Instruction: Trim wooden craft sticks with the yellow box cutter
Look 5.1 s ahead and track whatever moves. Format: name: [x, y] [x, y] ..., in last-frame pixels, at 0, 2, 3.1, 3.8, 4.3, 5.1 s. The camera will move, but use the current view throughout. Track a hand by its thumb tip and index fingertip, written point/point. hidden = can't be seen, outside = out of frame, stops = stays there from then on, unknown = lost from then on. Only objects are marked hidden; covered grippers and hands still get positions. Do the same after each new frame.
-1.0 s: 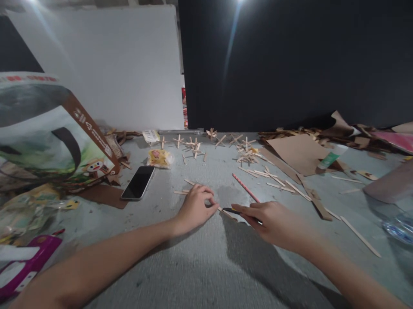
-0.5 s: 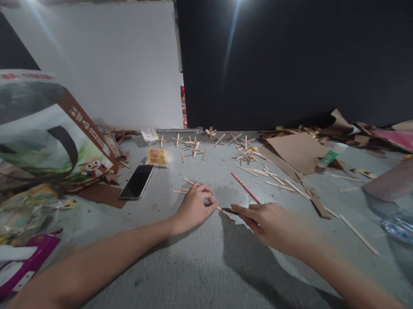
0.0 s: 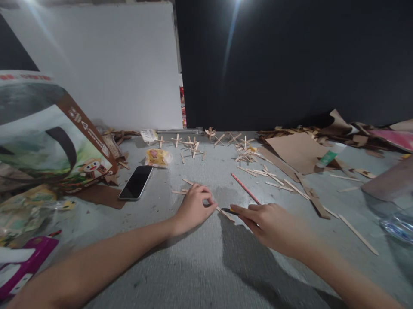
yellow and black box cutter: [239, 214] [234, 208] [236, 210] [236, 210] [234, 213] [220, 208]
left hand: [216, 204]/[211, 210] [215, 204]/[211, 210] [217, 204]/[212, 210] [216, 205]/[211, 210] [216, 204]/[212, 210] [207, 197]/[211, 198]
right hand: [247, 217]/[229, 210] [237, 205]/[227, 212] [242, 209]/[227, 210] [240, 210]/[227, 210] [244, 214]/[229, 215] [228, 208]/[221, 208]

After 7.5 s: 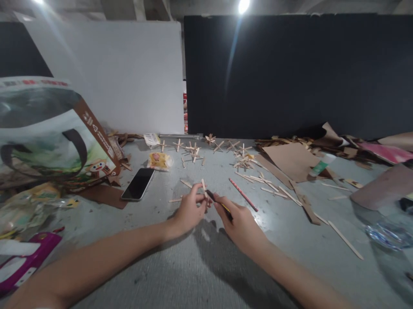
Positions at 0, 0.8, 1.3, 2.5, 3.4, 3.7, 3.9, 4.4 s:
yellow and black box cutter: [220, 204] [225, 198] [223, 198] [217, 195] [218, 194] [212, 199] [215, 195] [213, 198]
right hand: [216, 204]/[209, 200] [219, 195]/[223, 209] [218, 194]/[218, 206] [214, 195]/[209, 200] [216, 190]/[218, 203] [214, 201]/[208, 203] [216, 193]/[213, 202] [216, 200]/[210, 204]

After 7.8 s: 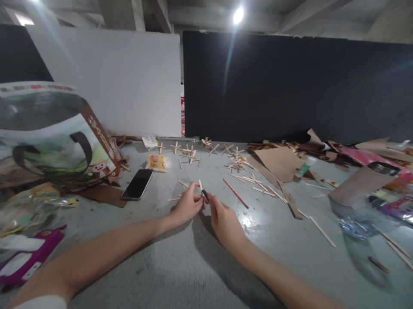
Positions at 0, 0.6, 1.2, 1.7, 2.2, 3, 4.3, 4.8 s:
yellow and black box cutter: [208, 198] [207, 197] [210, 197] [219, 200] [221, 206] [222, 206] [227, 209] [237, 174]
wooden craft stick: [202, 191] [200, 191] [201, 191] [203, 191] [204, 193] [204, 198] [192, 169] [209, 192]
left hand: [208, 199]/[204, 189] [207, 198]/[202, 189] [207, 198]/[203, 189] [208, 199]/[206, 189] [208, 199]/[205, 180] [206, 201]/[211, 188] [196, 184]/[200, 170] [219, 195]/[212, 188]
right hand: [212, 206]/[205, 202] [211, 203]/[203, 201] [211, 202]/[205, 202] [218, 200]/[211, 200] [220, 209]/[209, 200] [220, 208]/[210, 201] [228, 219]/[221, 202] [233, 177]/[235, 172]

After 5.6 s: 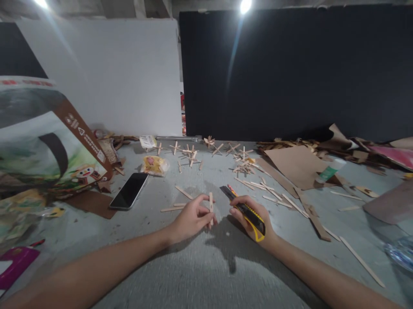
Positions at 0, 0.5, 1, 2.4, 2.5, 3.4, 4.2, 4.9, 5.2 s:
yellow and black box cutter: [247, 214] [255, 202] [264, 205] [252, 214] [252, 216] [248, 222] [249, 209] [247, 229] [242, 233]
wooden craft stick: [211, 206] [226, 186] [259, 177] [212, 204] [212, 203] [210, 203] [209, 200] [216, 201] [213, 198]
left hand: [220, 215]/[214, 205] [237, 195]/[228, 184] [270, 192]/[270, 180] [223, 212]/[215, 199] [222, 210]/[214, 200] [221, 209]/[209, 206] [220, 205]/[210, 202] [220, 211]/[214, 211] [214, 208]/[209, 208]
right hand: [228, 208]/[231, 207] [240, 192]/[240, 195] [245, 190]/[244, 197] [236, 207]/[236, 204] [234, 208]/[231, 204] [231, 214]/[227, 211] [234, 202]/[233, 200] [234, 211]/[227, 212] [228, 214]/[224, 215]

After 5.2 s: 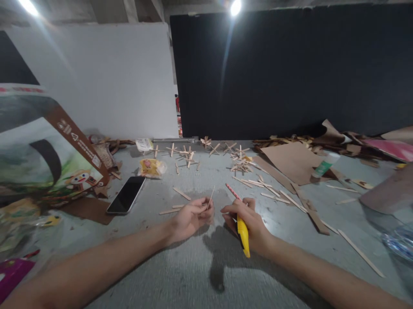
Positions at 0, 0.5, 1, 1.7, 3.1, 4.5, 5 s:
yellow and black box cutter: [242, 232] [244, 234] [259, 228] [245, 226] [244, 227] [243, 230] [243, 232]
left hand: [212, 208]/[208, 209] [213, 213]/[205, 215] [213, 200]/[213, 204] [214, 204]/[210, 201] [218, 213]/[214, 204] [222, 215]/[213, 209] [221, 215]/[212, 208]
right hand: [227, 214]/[223, 214] [225, 213]/[222, 216] [239, 211]/[234, 209] [229, 215]/[221, 207] [225, 215]/[217, 209] [225, 217]/[217, 212] [223, 219]/[215, 212]

